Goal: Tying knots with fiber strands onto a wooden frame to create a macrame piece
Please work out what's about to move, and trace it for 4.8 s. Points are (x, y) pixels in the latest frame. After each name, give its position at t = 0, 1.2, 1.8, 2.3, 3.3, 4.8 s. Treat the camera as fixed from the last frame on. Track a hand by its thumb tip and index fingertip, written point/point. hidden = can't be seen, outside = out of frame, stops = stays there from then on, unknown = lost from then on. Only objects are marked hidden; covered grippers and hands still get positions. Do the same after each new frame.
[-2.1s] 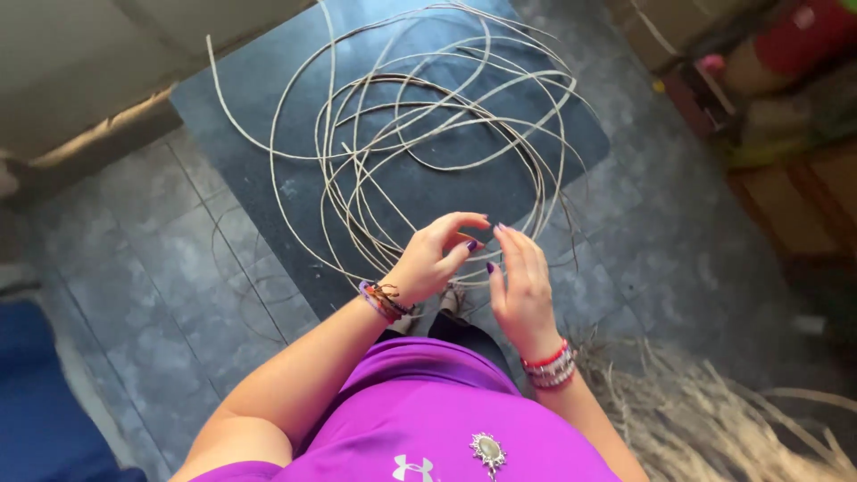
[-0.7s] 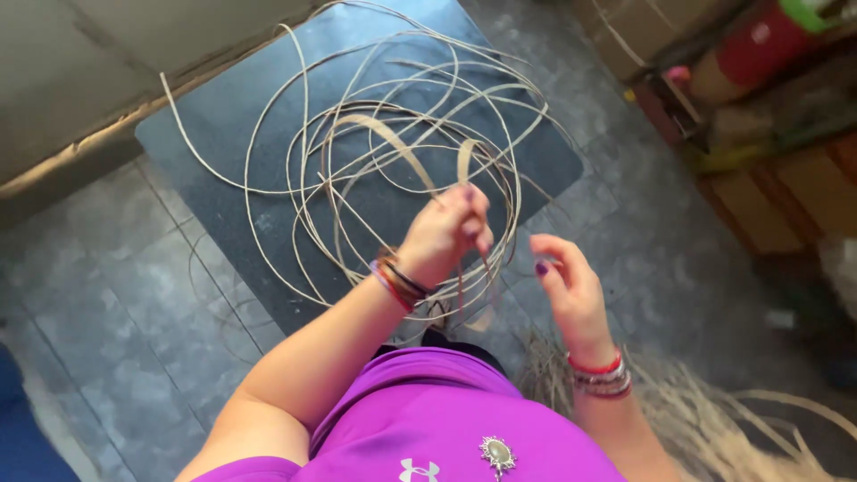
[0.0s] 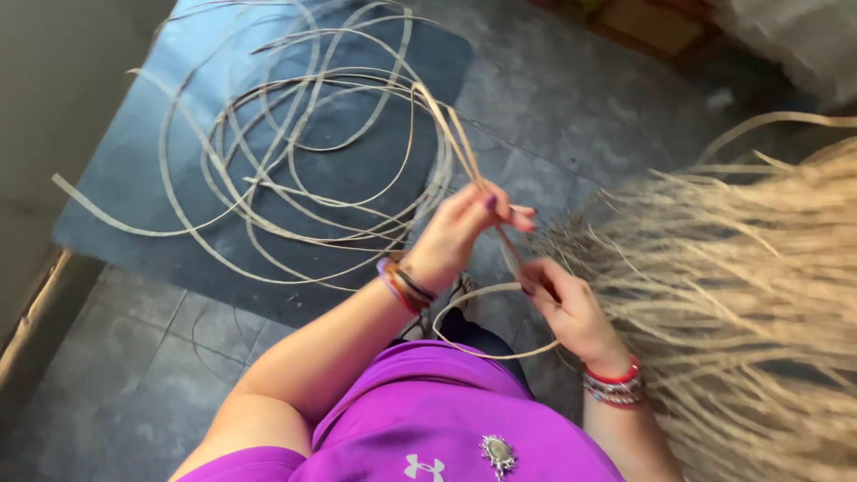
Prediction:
long tan fiber strand: (482, 194) (688, 379) (761, 463) (765, 442) (762, 411) (810, 476)
left hand: (495, 196)/(509, 214) (650, 432)/(633, 435) (680, 477)/(662, 469) (719, 447)/(703, 463) outside (828, 283)/(824, 254)
right hand: (526, 287)/(516, 276) (750, 418)/(712, 382) (808, 463)/(763, 425) (829, 445)/(786, 407) (778, 473)/(748, 444) outside

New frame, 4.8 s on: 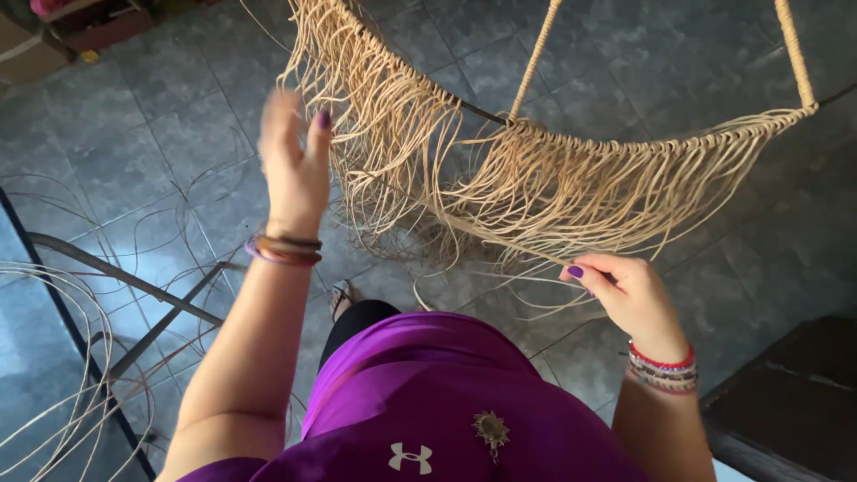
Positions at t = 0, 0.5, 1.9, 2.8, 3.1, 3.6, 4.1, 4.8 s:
long tan fiber strand: (516, 245) (494, 223) (412, 210) (454, 197) (472, 148) (472, 136) (483, 136) (494, 123)
left hand: (323, 118)/(302, 95) (384, 208)/(391, 208) (400, 233)/(416, 196) (396, 185)/(409, 177) (434, 226)/(431, 234) (474, 158)/(462, 142) (478, 167)/(498, 166) (480, 112)/(478, 68)
right hand: (581, 270)/(562, 274) (607, 260)/(592, 257) (415, 229)/(420, 234) (516, 222)/(510, 214) (550, 153)/(532, 146) (482, 116)/(478, 117) (501, 174)/(482, 187) (499, 135)/(491, 128)

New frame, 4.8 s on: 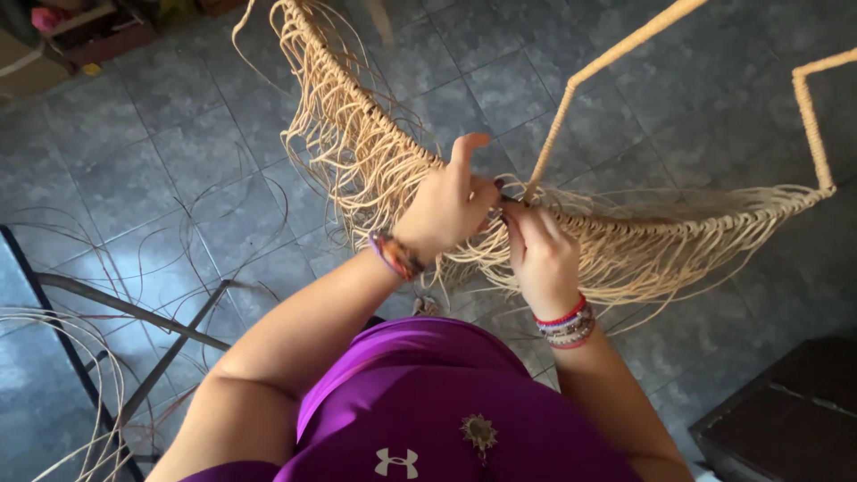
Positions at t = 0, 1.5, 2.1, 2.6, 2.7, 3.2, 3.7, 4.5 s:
long tan fiber strand: (503, 201) (498, 216) (487, 213) (488, 210) (484, 212) (458, 204) (469, 203) (459, 188)
left hand: (489, 191)/(488, 145) (469, 205)/(476, 186) (387, 161)/(397, 170) (295, 149)/(304, 147) (306, 175)/(297, 138) (450, 192)/(480, 191) (436, 63)/(437, 110) (429, 191)/(441, 235)
right hand: (508, 212)/(500, 205) (494, 221)/(480, 222) (491, 225)/(476, 230) (496, 227)/(483, 236) (490, 228)/(477, 237) (494, 216)/(476, 214) (478, 226)/(459, 236) (445, 260)/(446, 238)

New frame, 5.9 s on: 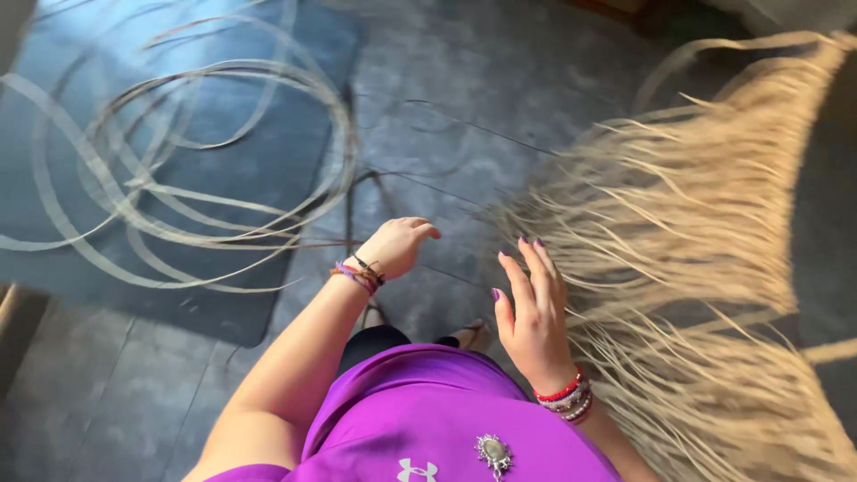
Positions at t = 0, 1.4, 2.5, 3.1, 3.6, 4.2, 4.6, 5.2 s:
long tan fiber strand: hidden (328, 101) (248, 92) (224, 156) (347, 199) (461, 247) (532, 328) (565, 433)
left hand: (412, 244)/(437, 239) (318, 113)/(327, 108) (112, 65)/(130, 68) (242, 120)/(286, 96) (380, 210)/(398, 212) (452, 265)/(459, 284) (519, 279)/(550, 270) (537, 344)/(547, 341)
right hand: (497, 289)/(502, 256) (336, 111)/(337, 114) (379, 92)/(386, 116) (277, 168)/(277, 137) (344, 225)/(346, 173) (500, 283)/(475, 266) (566, 395)/(546, 407) (655, 395)/(627, 389)

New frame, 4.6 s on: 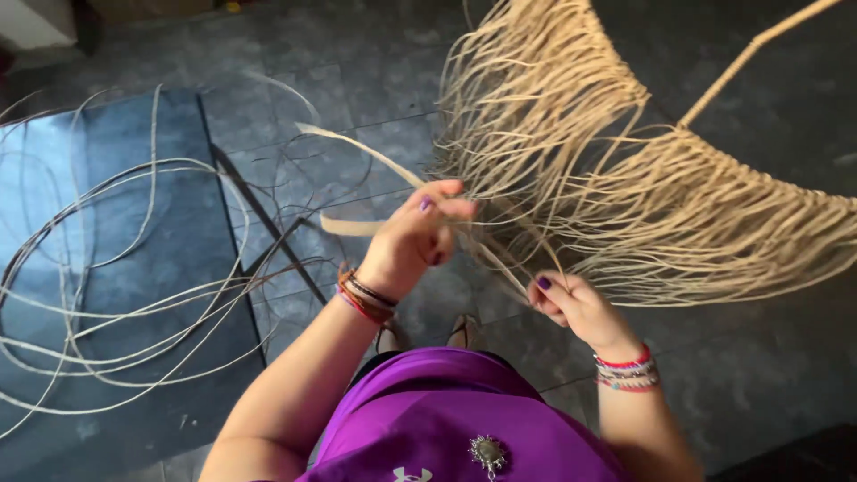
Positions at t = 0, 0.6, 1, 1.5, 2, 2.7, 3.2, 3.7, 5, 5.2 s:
long tan fiber strand: (475, 241) (565, 312) (557, 248) (563, 213) (542, 229) (556, 190) (562, 176) (582, 173) (607, 174) (621, 173)
left hand: (432, 206)/(456, 185) (505, 260)/(511, 252) (509, 186)/(540, 181) (537, 287)/(558, 271) (465, 101)/(491, 110) (559, 142)/(574, 170) (510, 88)/(493, 135) (487, 127)/(503, 127) (583, 188)/(617, 137) (600, 170)/(601, 168)
right hand: (539, 277)/(530, 298) (606, 232)/(584, 243) (571, 277)/(566, 298) (576, 208)/(545, 224) (568, 256)/(550, 269) (535, 222)/(527, 222) (608, 250)/(599, 250) (657, 254)/(639, 254) (634, 186)/(623, 180) (635, 182)/(628, 191)

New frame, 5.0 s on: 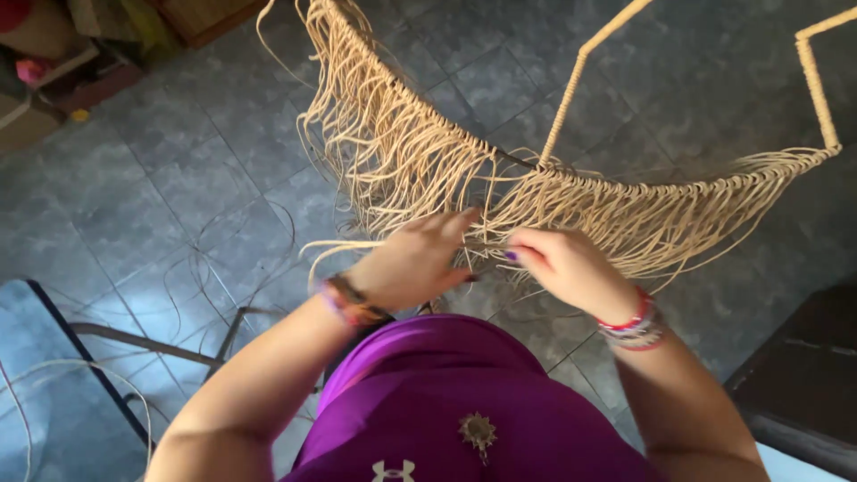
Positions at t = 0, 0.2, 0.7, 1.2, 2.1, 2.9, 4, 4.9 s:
long tan fiber strand: (487, 250) (500, 246) (480, 232) (499, 189) (517, 199) (518, 195) (519, 188) (514, 186)
left hand: (469, 272)/(482, 211) (477, 255)/(479, 245) (417, 216)/(422, 209) (455, 250)/(463, 236) (516, 247)/(505, 269) (492, 124)/(513, 112) (484, 158)/(489, 155) (430, 143)/(444, 136)
right hand: (518, 255)/(507, 248) (517, 252)/(515, 260) (543, 255)/(523, 257) (578, 191)/(552, 182) (523, 212)/(508, 206) (527, 211)/(519, 206) (516, 194)/(509, 197) (519, 198)/(502, 202)

